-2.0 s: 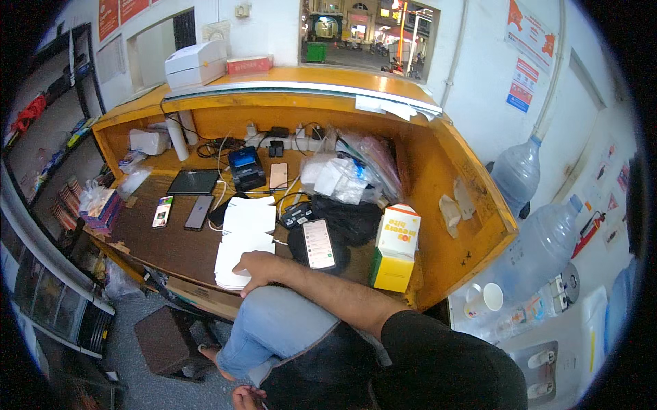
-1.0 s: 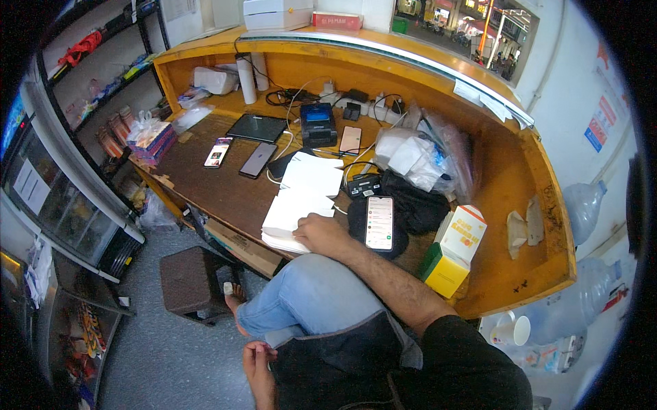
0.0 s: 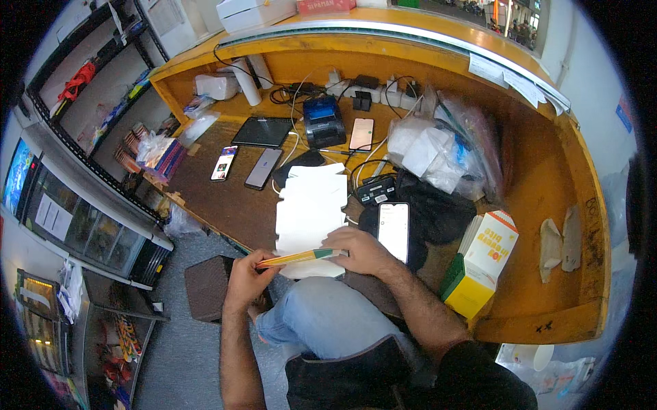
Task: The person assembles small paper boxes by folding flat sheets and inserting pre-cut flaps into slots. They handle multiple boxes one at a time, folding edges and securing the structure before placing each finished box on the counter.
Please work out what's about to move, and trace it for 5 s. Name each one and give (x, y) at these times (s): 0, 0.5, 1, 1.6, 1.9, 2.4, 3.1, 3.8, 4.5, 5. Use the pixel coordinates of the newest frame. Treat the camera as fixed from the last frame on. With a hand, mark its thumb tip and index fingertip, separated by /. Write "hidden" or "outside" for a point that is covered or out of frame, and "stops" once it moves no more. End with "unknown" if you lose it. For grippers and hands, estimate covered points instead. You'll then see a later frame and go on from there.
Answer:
printed paper box blank (orange, green, yellow): (302, 257) (309, 231) (316, 225) (315, 229) (319, 228) (299, 230) (298, 239) (293, 229) (282, 228) (280, 228)
left hand: (279, 267)/(276, 262) (285, 239)/(279, 237) (290, 267)/(265, 245) (293, 272)/(292, 265) (292, 263)/(288, 261) (280, 256)/(278, 253) (272, 267)/(267, 269) (277, 266)/(270, 247) (293, 249)/(290, 244) (298, 263)/(300, 252)
right hand: (327, 263)/(323, 246) (324, 240)/(334, 232) (321, 257)/(310, 247) (302, 263)/(304, 259) (305, 262)/(300, 245) (318, 245)/(320, 242) (327, 255)/(320, 238) (318, 252)/(325, 246) (327, 262)/(325, 243) (319, 255)/(326, 251)

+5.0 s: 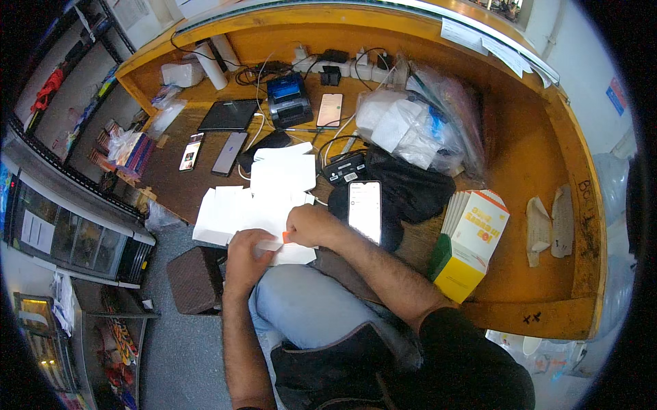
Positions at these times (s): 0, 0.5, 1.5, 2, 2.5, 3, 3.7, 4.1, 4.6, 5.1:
printed paper box blank (orange, green, yellow): (246, 215) (251, 226) (256, 220) (250, 222) (254, 215) (259, 211) (254, 210) (242, 219) (251, 214) (248, 218)
left hand: (268, 250)/(269, 239) (275, 259)/(275, 252) (282, 259)/(272, 233) (286, 240)/(271, 218) (295, 239)/(269, 213) (302, 235)/(272, 212) (303, 236)/(270, 210) (304, 234)/(275, 210) (303, 233)/(269, 209) (302, 229)/(274, 207)
right hand: (289, 240)/(297, 235) (300, 211)/(310, 205) (299, 213)/(298, 200) (295, 212)/(294, 206) (269, 205)/(278, 191) (279, 199)/(279, 188) (253, 197)/(259, 180) (248, 216)/(254, 204) (241, 190)/(243, 181) (238, 199)/(236, 190)

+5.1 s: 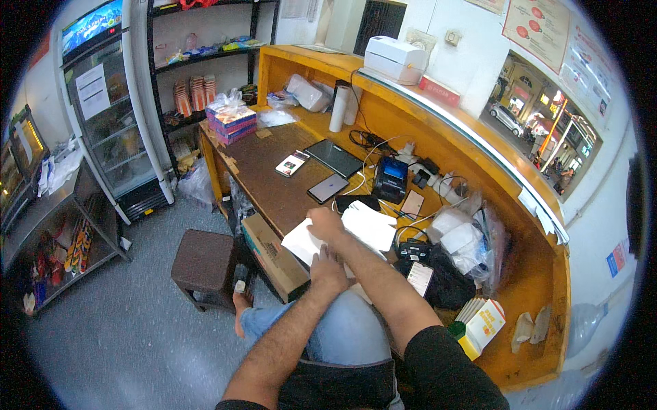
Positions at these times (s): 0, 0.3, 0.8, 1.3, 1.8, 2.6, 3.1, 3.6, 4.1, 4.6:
printed paper box blank (orange, green, yellow): (310, 244) (318, 242) (316, 251) (316, 253) (318, 256) (321, 247) (323, 240) (342, 234) (326, 240) (335, 230)
left hand: (353, 276)/(338, 248) (352, 276)/(333, 244) (282, 235)/(273, 237) (284, 234)/(271, 226) (294, 238)/(285, 232) (314, 246)/(305, 223) (347, 291)/(346, 268) (339, 268)/(336, 268) (327, 261)/(326, 260) (341, 259)/(338, 248)
right hand: (310, 224)/(311, 217) (338, 240)/(341, 223) (344, 247)/(340, 237) (338, 246)/(335, 234) (336, 247)/(335, 232) (354, 245)/(358, 237) (363, 243)/(364, 241) (367, 230)/(371, 227) (351, 236)/(356, 238) (355, 223)/(353, 209)

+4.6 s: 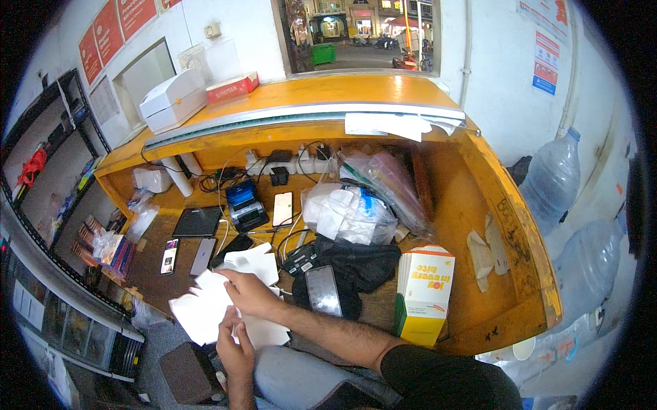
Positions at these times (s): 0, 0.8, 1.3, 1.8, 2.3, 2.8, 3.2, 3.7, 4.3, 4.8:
printed paper box blank (orange, green, yellow): (214, 305) (212, 313) (185, 334) (145, 357) (192, 333) (125, 373) (142, 398) (129, 377) (141, 403) (135, 403)
flat paper box blank with white inner side: hidden (274, 250) (236, 274) (232, 264) (242, 291) stops
left hand: (236, 326)/(229, 316) (184, 333)/(194, 327) (158, 354)/(159, 346) (117, 389)/(122, 383) (240, 368)/(231, 357) (205, 372)/(207, 367) (202, 377)/(199, 373) (203, 377)/(200, 371) (200, 387)/(192, 374) (201, 388)/(193, 379)
right hand: (224, 286)/(217, 273) (221, 291)/(220, 260) (238, 269)/(248, 234) (254, 249)/(260, 235) (199, 330)/(191, 303) (208, 370)/(196, 361) (210, 374)/(201, 364) (208, 370)/(201, 365) (211, 383)/(198, 373) (212, 389)/(202, 378)

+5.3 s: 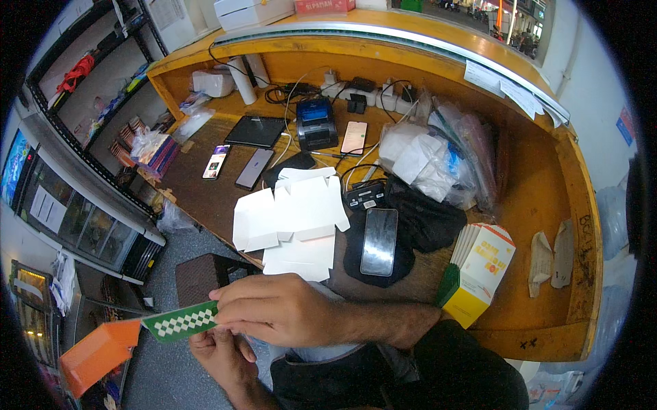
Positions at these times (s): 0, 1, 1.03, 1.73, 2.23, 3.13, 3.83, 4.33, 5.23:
printed paper box blank (orange, green, yellow): (135, 336) (138, 322) (139, 319) (188, 310) (180, 315) (190, 321) (183, 321) (201, 324) (187, 328)
left hand: (215, 319)/(217, 313) (194, 341)/(206, 339) (191, 343)/(203, 340) (150, 341)/(157, 312) (189, 343)/(177, 340) (210, 331)/(205, 334) (200, 334)/(188, 329) (219, 329)/(214, 335) (215, 319)/(201, 321)
right hand: (233, 330)/(224, 318) (232, 360)/(215, 345) (231, 358)/(213, 343) (232, 339)/(203, 313) (238, 350)/(217, 328) (226, 331)/(223, 319) (224, 335)/(220, 327) (231, 311)/(227, 298) (226, 329)/(226, 324)

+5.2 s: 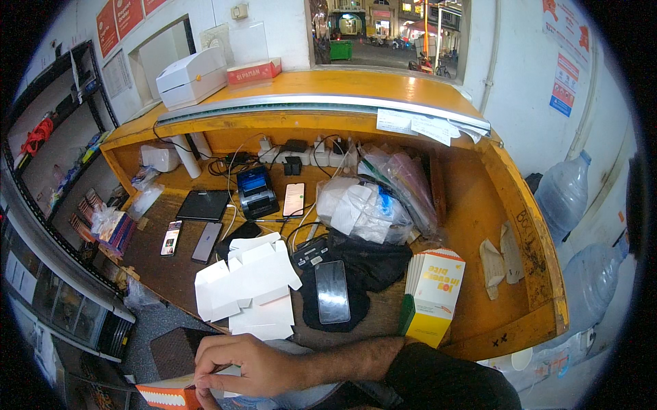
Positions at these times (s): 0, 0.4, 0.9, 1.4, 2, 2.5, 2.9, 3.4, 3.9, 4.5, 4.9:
printed paper box blank (orange, green, yellow): (172, 392) (171, 389) (169, 387) (177, 395) (160, 363) (162, 368) (169, 382) (168, 377) (172, 390) (172, 392) (163, 380)
left hand: (195, 382)/(184, 386) (198, 385)/(179, 383) (192, 384)/(175, 382) (207, 383)/(202, 388) (183, 378)/(172, 370) (183, 385)/(169, 381) (195, 383)/(189, 379) (197, 389)/(189, 384) (194, 392)/(183, 379) (200, 401)/(182, 388) outside/(166, 399)
right hand: (206, 388)/(205, 384) (206, 390)/(207, 386) (212, 392)/(204, 384) (214, 380)/(204, 373) (201, 380)/(200, 375) (201, 386)/(200, 378) (203, 385)/(200, 380) (205, 385)/(206, 378) (214, 407)/(208, 396) outside outside

